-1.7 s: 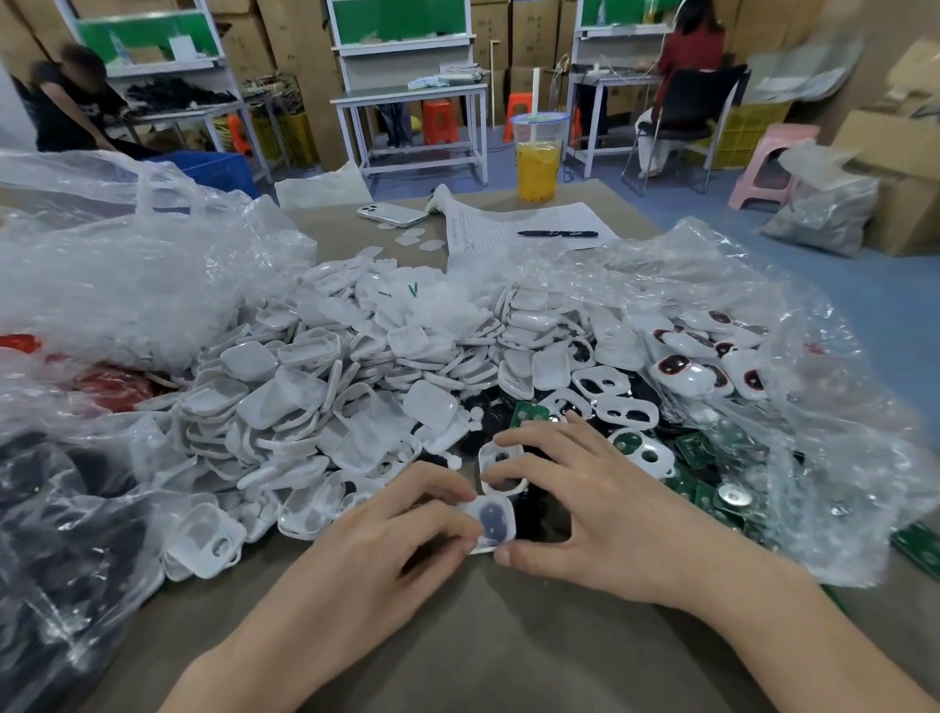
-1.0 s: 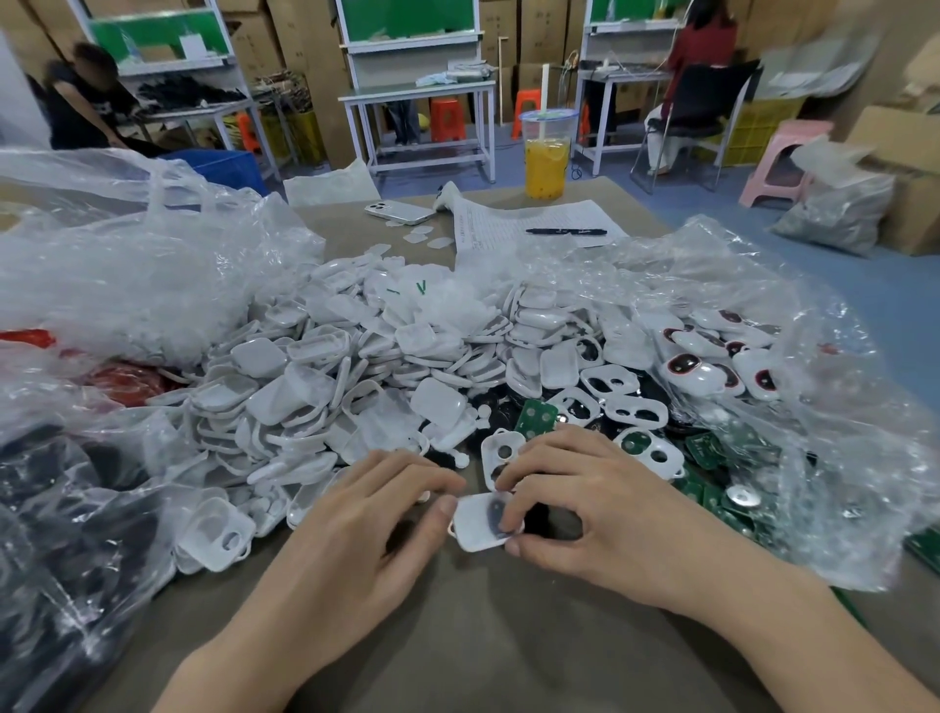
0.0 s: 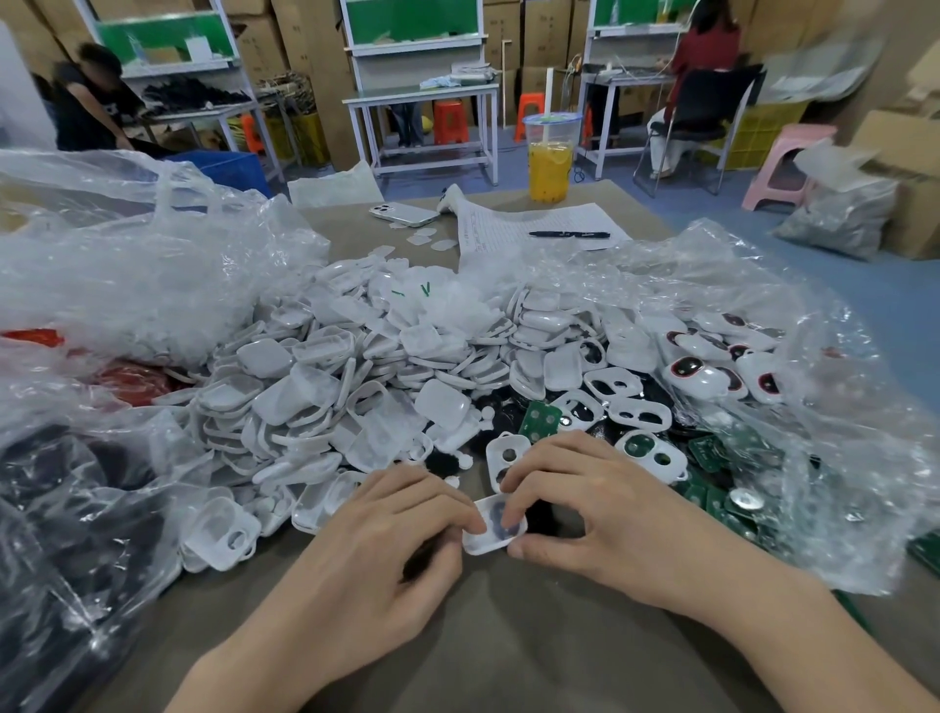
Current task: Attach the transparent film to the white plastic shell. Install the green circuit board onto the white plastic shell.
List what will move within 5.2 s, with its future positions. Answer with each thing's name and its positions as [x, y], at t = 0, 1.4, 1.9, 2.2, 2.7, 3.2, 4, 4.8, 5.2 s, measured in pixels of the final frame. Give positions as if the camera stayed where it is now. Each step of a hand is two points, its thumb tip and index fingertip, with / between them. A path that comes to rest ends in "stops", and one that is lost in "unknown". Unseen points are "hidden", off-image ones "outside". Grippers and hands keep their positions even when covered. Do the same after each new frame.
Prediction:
green circuit board: [543, 420] [543, 420] [543, 420] [543, 420] [546, 420] [459, 451] stops
left hand: [459, 538]/[482, 545] [413, 497]/[446, 487] [464, 516]/[458, 538] [459, 505]/[459, 525] [404, 448]/[424, 451] [444, 465]/[453, 436] [471, 493]/[466, 439] [439, 457]/[452, 436] [471, 489]/[469, 435]
right hand: [508, 554]/[509, 535] [503, 554]/[496, 539] [493, 557]/[495, 535] [491, 563]/[493, 532] [529, 426]/[547, 396] [488, 458]/[484, 455] [498, 433]/[477, 399] [472, 457]/[452, 431] [481, 449]/[475, 451]

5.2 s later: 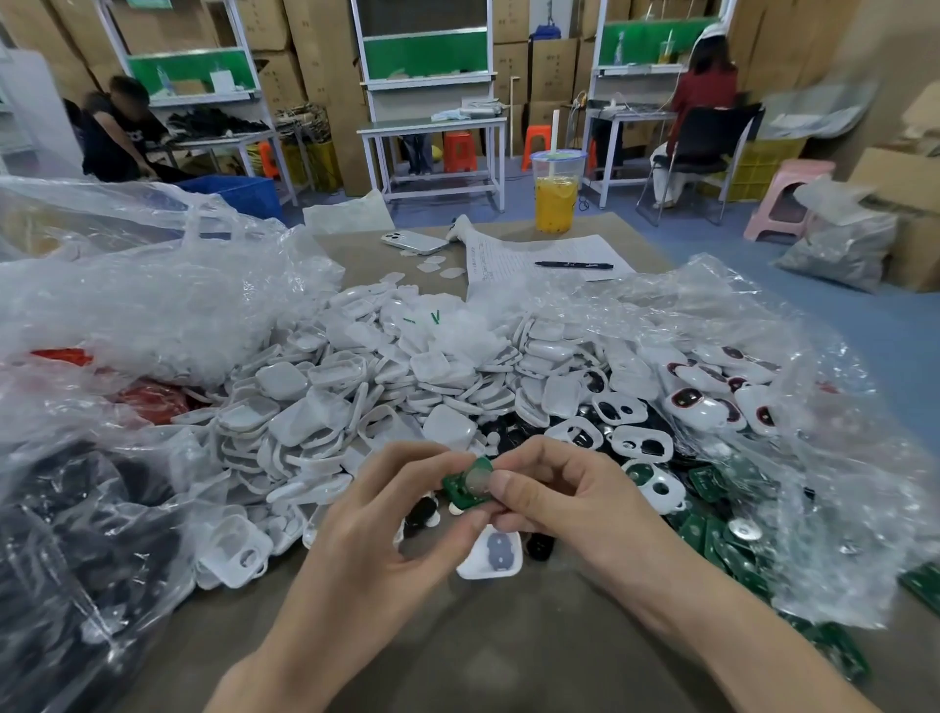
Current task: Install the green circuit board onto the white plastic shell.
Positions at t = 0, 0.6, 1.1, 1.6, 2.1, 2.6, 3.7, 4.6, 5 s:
green circuit board: [470, 484] [475, 499] [480, 471] [464, 475] [477, 491] [483, 476] [486, 539] [497, 548] [500, 549]
left hand: [479, 513]/[478, 461] [478, 517]/[473, 467] [483, 484]/[477, 464] [444, 455]/[476, 465] [468, 497]/[472, 466] [473, 465]/[462, 483] [480, 567]/[481, 553] [487, 571]/[493, 562] [491, 568]/[497, 562]
right hand: [489, 475]/[483, 477] [492, 467]/[471, 480] [513, 441]/[480, 459] [503, 459]/[481, 475] [489, 476]/[499, 490] [489, 487]/[492, 481] [506, 547]/[498, 502] [503, 587]/[492, 522] [501, 585]/[491, 522]

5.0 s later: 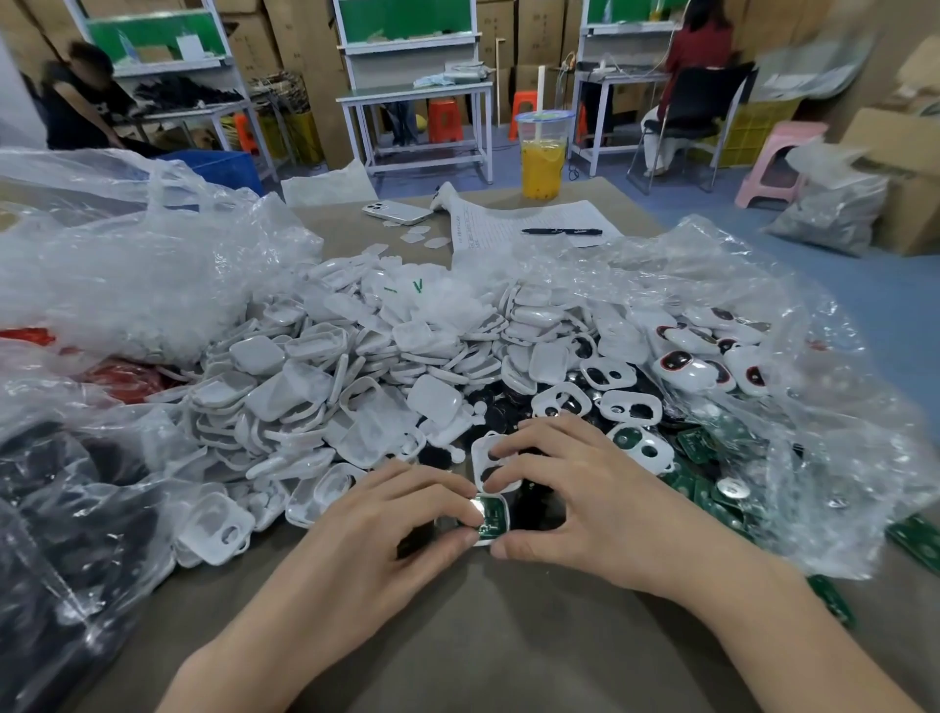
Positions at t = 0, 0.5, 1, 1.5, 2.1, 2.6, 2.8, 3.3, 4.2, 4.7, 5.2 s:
white plastic shell with holes: [561, 403] [561, 403] [561, 403] [561, 403] [561, 403] [561, 403] hidden hidden [562, 381] [385, 423] [364, 428]
black oval button: hidden hidden hidden hidden hidden hidden hidden hidden [567, 391] [384, 421] [378, 434]
left hand: [476, 534]/[483, 528] [481, 535]/[487, 529] [478, 537]/[482, 527] [483, 550]/[486, 531] [472, 525]/[472, 533] [418, 469]/[427, 462] [425, 487]/[427, 467] [413, 478]/[422, 458] [392, 444]/[415, 424] [372, 424]/[376, 392] [372, 425]/[386, 403]
right hand: [487, 550]/[476, 489] [485, 550]/[478, 490] [487, 548]/[481, 484] [491, 551]/[493, 517] [485, 544]/[489, 511] [517, 456]/[504, 425] [522, 454]/[513, 426] [558, 431]/[534, 422] [575, 385]/[577, 332] [586, 387]/[553, 362] [574, 424]/[530, 415]

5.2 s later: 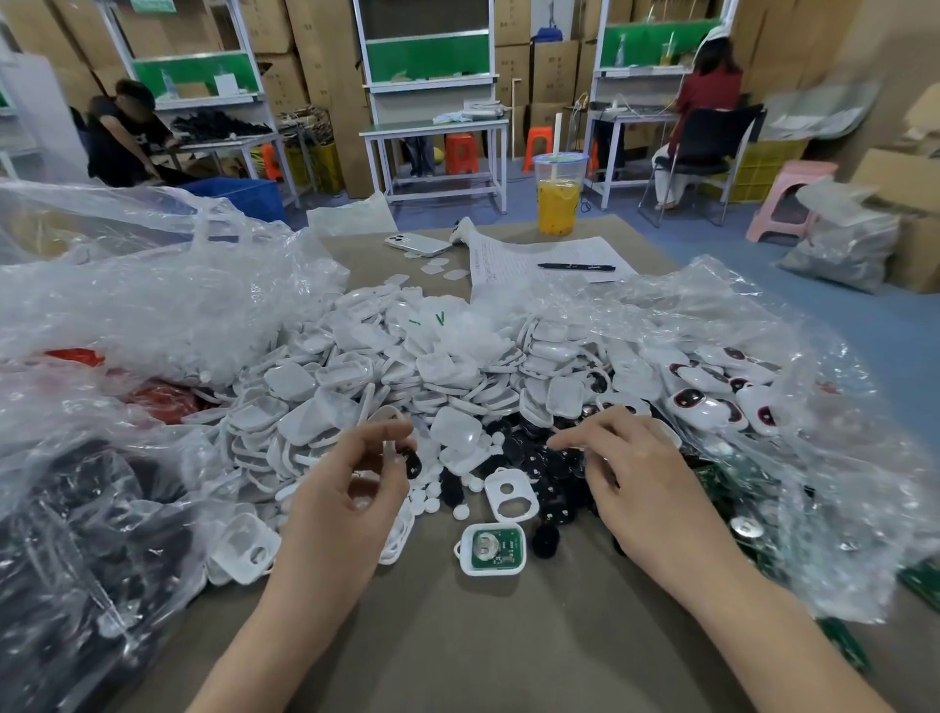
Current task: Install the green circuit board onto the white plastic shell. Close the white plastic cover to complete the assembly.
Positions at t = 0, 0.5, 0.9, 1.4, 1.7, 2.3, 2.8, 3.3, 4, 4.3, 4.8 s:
white plastic cover: [395, 532] [395, 532] [395, 532] [395, 532] [395, 532] [435, 443] [494, 456] [488, 478] [538, 462] [514, 479] [502, 493]
black oval button: [411, 465] [428, 538] [443, 541] stops
left hand: [399, 454]/[414, 434] [392, 477]/[412, 447] [387, 506]/[402, 503] [355, 491]/[352, 481] [369, 520]/[358, 493] [411, 431]/[422, 434] [503, 485]/[495, 423] [500, 496]/[487, 437] [510, 499]/[518, 484] [521, 510]/[529, 478] [507, 526]/[497, 511]
right hand: [590, 459]/[548, 448] [565, 469]/[553, 462] [562, 474]/[546, 465] [571, 461]/[550, 457] [573, 462]/[552, 456] [555, 447]/[532, 432] [506, 469]/[499, 482] [523, 454]/[494, 486] [543, 422]/[526, 446] [523, 473]/[500, 421] [518, 479]/[495, 448]

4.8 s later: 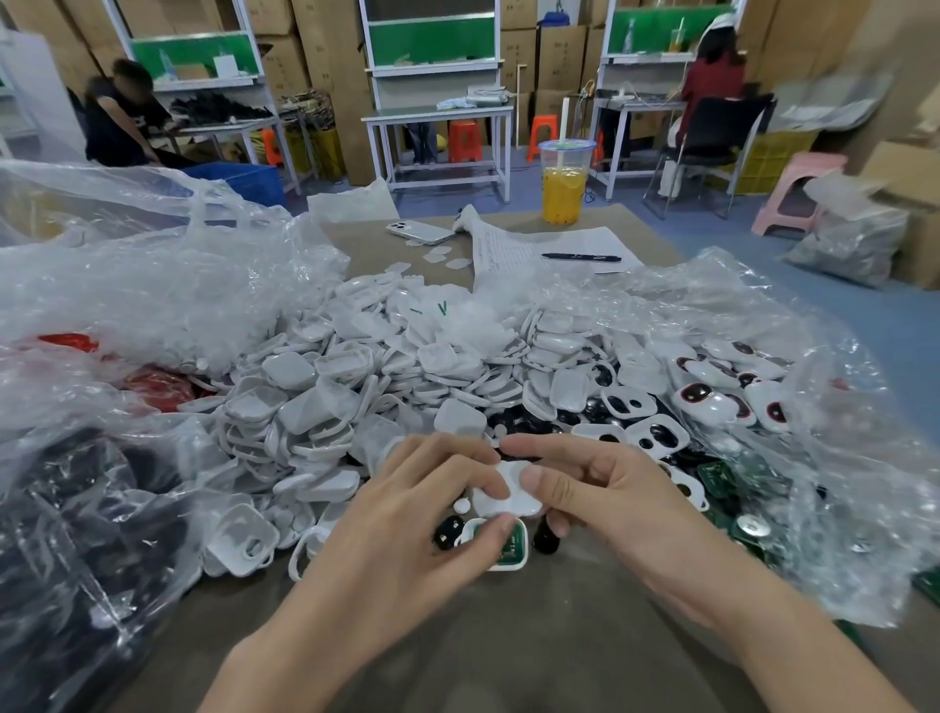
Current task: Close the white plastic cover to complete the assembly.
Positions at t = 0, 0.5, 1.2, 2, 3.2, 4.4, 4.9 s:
white plastic cover: [507, 490] [475, 526] [490, 539] [493, 545] stops
left hand: [510, 523]/[500, 507] [473, 555]/[474, 528] [487, 568]/[499, 552] [491, 572]/[497, 554] [493, 575]/[499, 548] [495, 574]/[516, 571] [493, 575]/[514, 573]
right hand: [522, 474]/[499, 442] [498, 586]/[482, 486] [498, 580]/[475, 478] [505, 582]/[482, 482] [496, 578]/[482, 508] [496, 574]/[485, 514] [499, 570]/[487, 528]

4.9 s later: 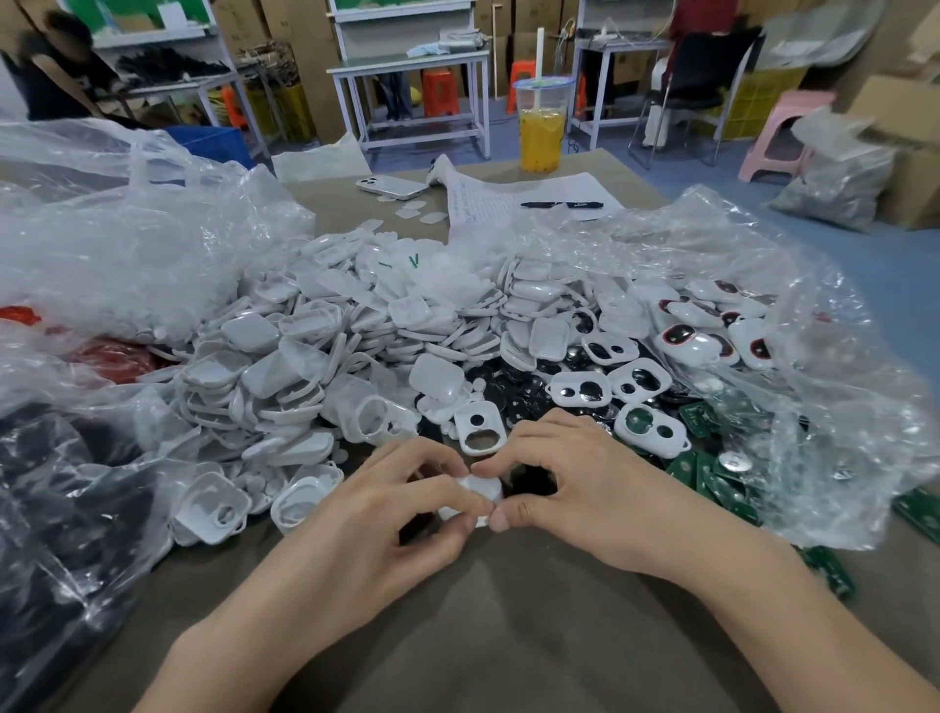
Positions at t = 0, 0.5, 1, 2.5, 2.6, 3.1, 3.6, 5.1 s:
white plastic shell with red-rimmed button: [473, 500] [474, 498] [473, 499] [466, 450] [465, 450] [457, 449] [470, 447] [460, 450]
white plastic cover: [474, 494] [477, 492] [477, 492] hidden hidden hidden [470, 442] [460, 445]
left hand: [471, 525]/[493, 522] [478, 520]/[497, 515] [480, 520]/[498, 510] [428, 440]/[468, 438] [431, 439]/[468, 440] [428, 427]/[451, 420] [441, 449]/[466, 411] [444, 444]/[439, 441]
right hand: [478, 520]/[466, 480] [480, 518]/[467, 478] [479, 514]/[462, 476] [488, 410]/[480, 438] [488, 413]/[487, 442] [482, 426]/[470, 433] [509, 423]/[488, 431] [466, 453]/[464, 431]

